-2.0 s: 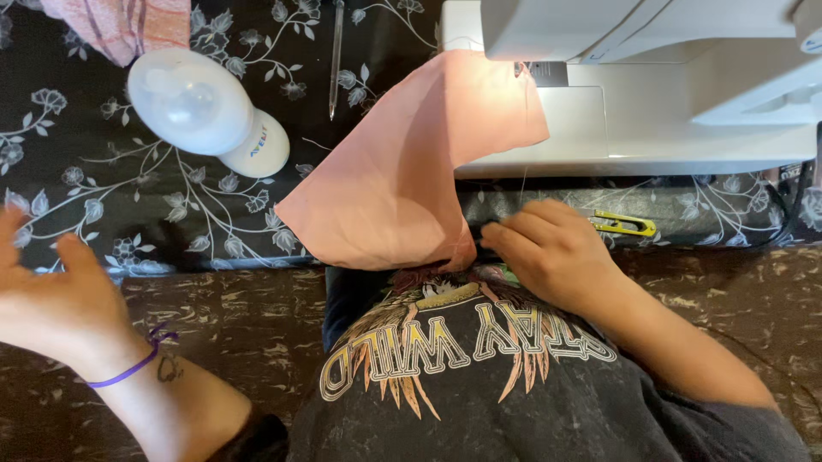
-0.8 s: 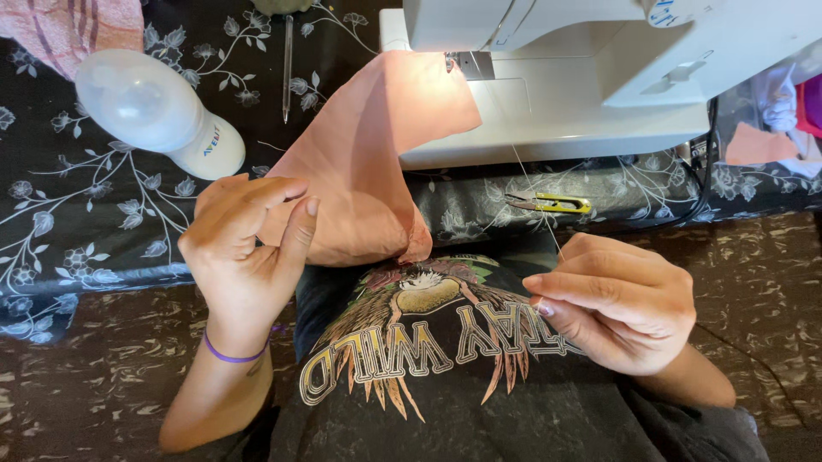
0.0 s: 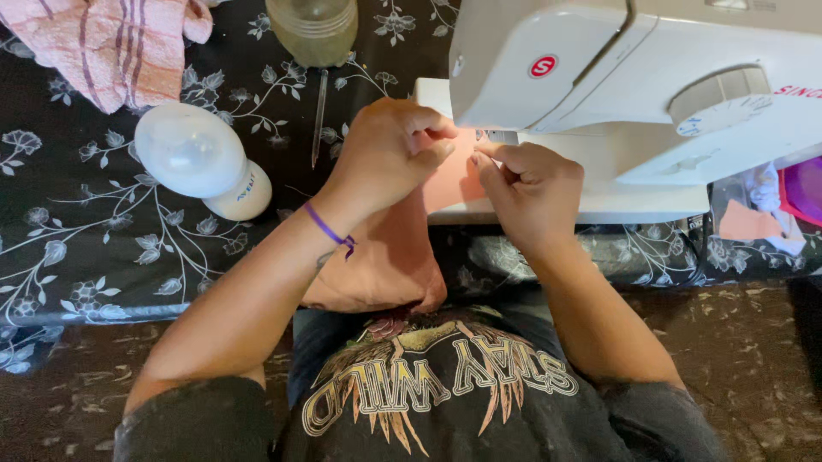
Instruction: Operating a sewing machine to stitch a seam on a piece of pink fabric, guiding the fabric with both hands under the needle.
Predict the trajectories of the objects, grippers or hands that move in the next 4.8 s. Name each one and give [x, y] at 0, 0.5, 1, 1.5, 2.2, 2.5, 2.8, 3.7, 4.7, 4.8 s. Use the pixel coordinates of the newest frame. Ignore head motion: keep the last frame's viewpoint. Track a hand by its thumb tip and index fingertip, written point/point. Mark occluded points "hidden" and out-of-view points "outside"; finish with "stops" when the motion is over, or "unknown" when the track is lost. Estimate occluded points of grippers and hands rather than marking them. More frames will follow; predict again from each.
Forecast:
pink fabric piece: [401, 228] [401, 228] [401, 228] [401, 228] [401, 228] [401, 228] [401, 228] [411, 225] [395, 213] [396, 212]
left hand: [444, 146]/[446, 140] [459, 116]/[449, 121] [448, 111]/[437, 120] [445, 108]/[439, 121] [451, 104]/[449, 105] [425, 73]/[436, 74] [369, 73]/[369, 73] [484, 192]/[481, 192] [424, 102]/[417, 97] [418, 91]/[417, 84]
right hand: [475, 155]/[478, 149] [505, 141]/[512, 175] [508, 141]/[520, 181] [518, 146]/[523, 178] [493, 139]/[509, 165] [488, 142]/[490, 146] [514, 154]/[519, 142] [535, 106]/[537, 105] [492, 162]/[480, 154] [493, 166]/[481, 155]

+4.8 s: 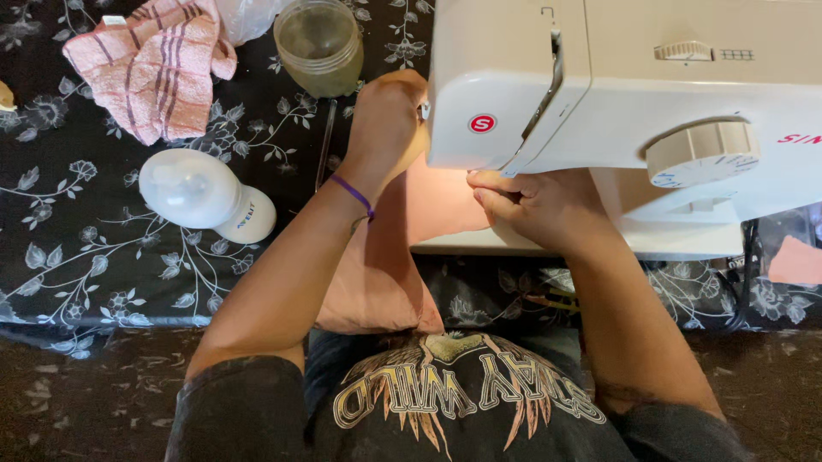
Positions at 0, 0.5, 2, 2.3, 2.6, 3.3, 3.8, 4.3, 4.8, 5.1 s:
pink fabric piece: [392, 237] [405, 243] [381, 250] [376, 253] stops
left hand: [409, 122]/[405, 117] [423, 139]/[417, 114] [463, 239]/[463, 188] [461, 241]/[461, 190] [460, 240]/[461, 187] [455, 238]/[450, 179] [450, 240]/[447, 191] [447, 237]/[449, 185] stops
right hand: [484, 197]/[475, 184] [469, 214]/[464, 205] [484, 184]/[479, 176] [478, 184]/[477, 174] [467, 156]/[491, 154] [514, 146]/[523, 138] [539, 142]/[546, 124] [545, 181]/[545, 165] [550, 174]/[553, 168] [545, 168]/[548, 167]

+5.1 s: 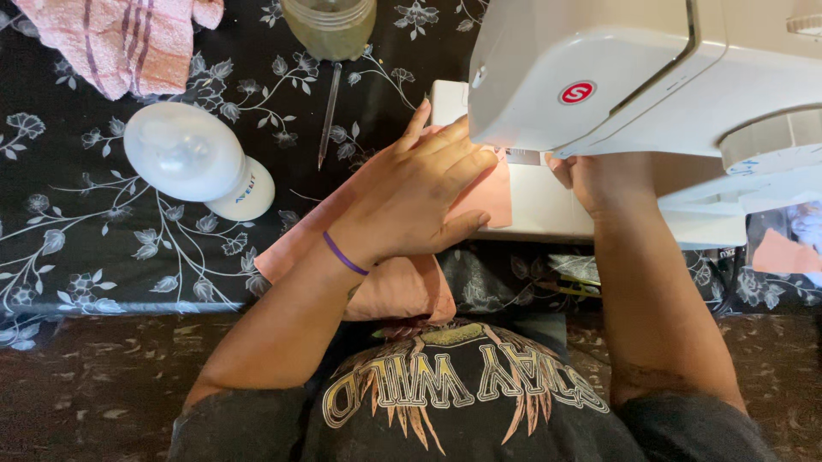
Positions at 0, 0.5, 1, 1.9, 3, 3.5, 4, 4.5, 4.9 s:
pink fabric piece: [398, 235] [391, 238] [391, 236] [407, 207] [391, 229] [387, 222] [390, 207] [394, 202] [394, 202]
left hand: [485, 222]/[491, 163] [483, 225]/[487, 164] [483, 223]/[487, 158] [495, 205]/[489, 158] [498, 241]/[493, 167] [482, 248]/[488, 170] [477, 240]/[480, 170] [478, 242]/[470, 176] [480, 244]/[475, 169]
right hand: [568, 152]/[572, 151] [563, 152]/[559, 164] [507, 171]/[503, 155] [500, 193]/[523, 184] [513, 192]/[529, 188] [510, 180]/[534, 180] [511, 180]/[520, 187] [507, 183]/[517, 190] [504, 181]/[517, 187]

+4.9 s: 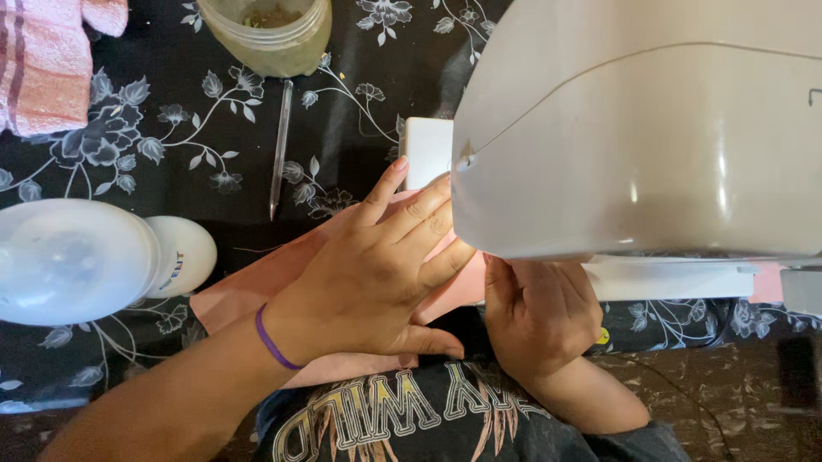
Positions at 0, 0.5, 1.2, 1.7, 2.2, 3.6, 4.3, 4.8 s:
left hand: [468, 365]/[459, 243] [467, 369]/[446, 249] [458, 302]/[446, 233] [445, 284]/[451, 217] [449, 272]/[455, 208] [443, 257]/[458, 193] [445, 252]/[454, 186] [436, 242]/[459, 175]
right hand: [494, 254]/[508, 254] [497, 248]/[509, 247] [495, 241]/[524, 250] [497, 239]/[517, 247] [496, 238]/[515, 243] [497, 234]/[505, 245] [501, 238]/[533, 239] [502, 238]/[537, 235]

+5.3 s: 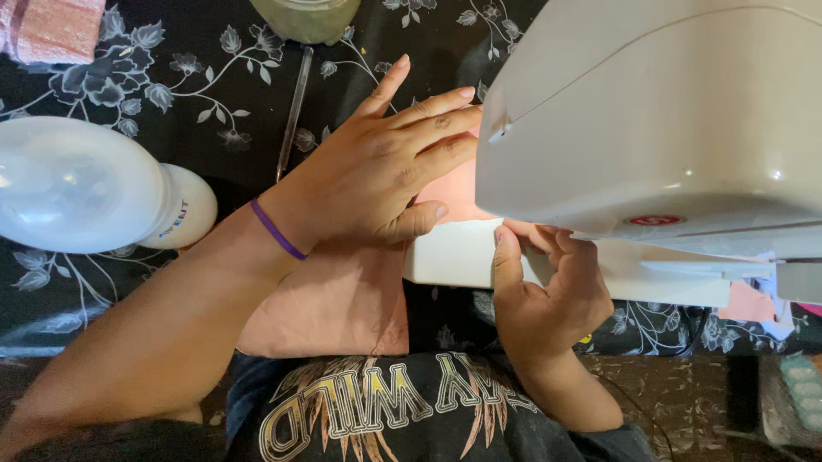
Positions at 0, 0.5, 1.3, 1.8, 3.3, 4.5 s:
pink fabric piece: [363, 250] [365, 242] [371, 229] [373, 226] [354, 265] [429, 309]
left hand: [442, 207]/[469, 153] [452, 195]/[470, 137] [456, 178]/[490, 114] [457, 167]/[480, 116] [433, 177]/[469, 117] [389, 356]/[391, 298]
right hand: [511, 224]/[542, 228] [511, 229]/[544, 230] [513, 233]/[543, 234] [515, 233]/[547, 235] [597, 149]/[652, 90] [641, 144]/[663, 88]

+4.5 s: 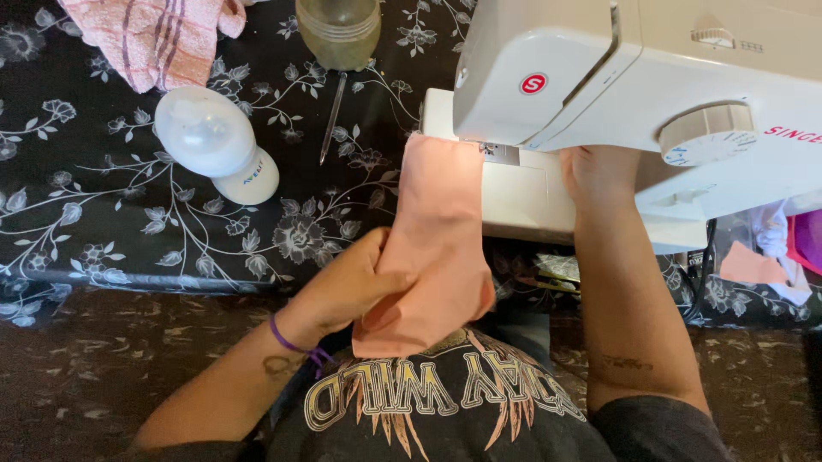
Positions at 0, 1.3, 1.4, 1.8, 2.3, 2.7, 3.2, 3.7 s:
pink fabric piece: [434, 244] [444, 236] [443, 234] [441, 238] [443, 232] [440, 221] stops
left hand: [403, 276]/[405, 241] [434, 167]/[440, 153] [445, 165]/[445, 151] [471, 181]/[457, 176] [463, 144]/[451, 149] [452, 136]/[449, 140] [447, 131]/[447, 136] [456, 127]/[458, 129]
right hand: [580, 100]/[585, 57] [508, 156]/[524, 134] [500, 146]/[516, 139] [480, 171]/[481, 159] [489, 159]/[499, 158] [488, 160]/[498, 157] [493, 161]/[504, 157] [495, 154]/[507, 150]

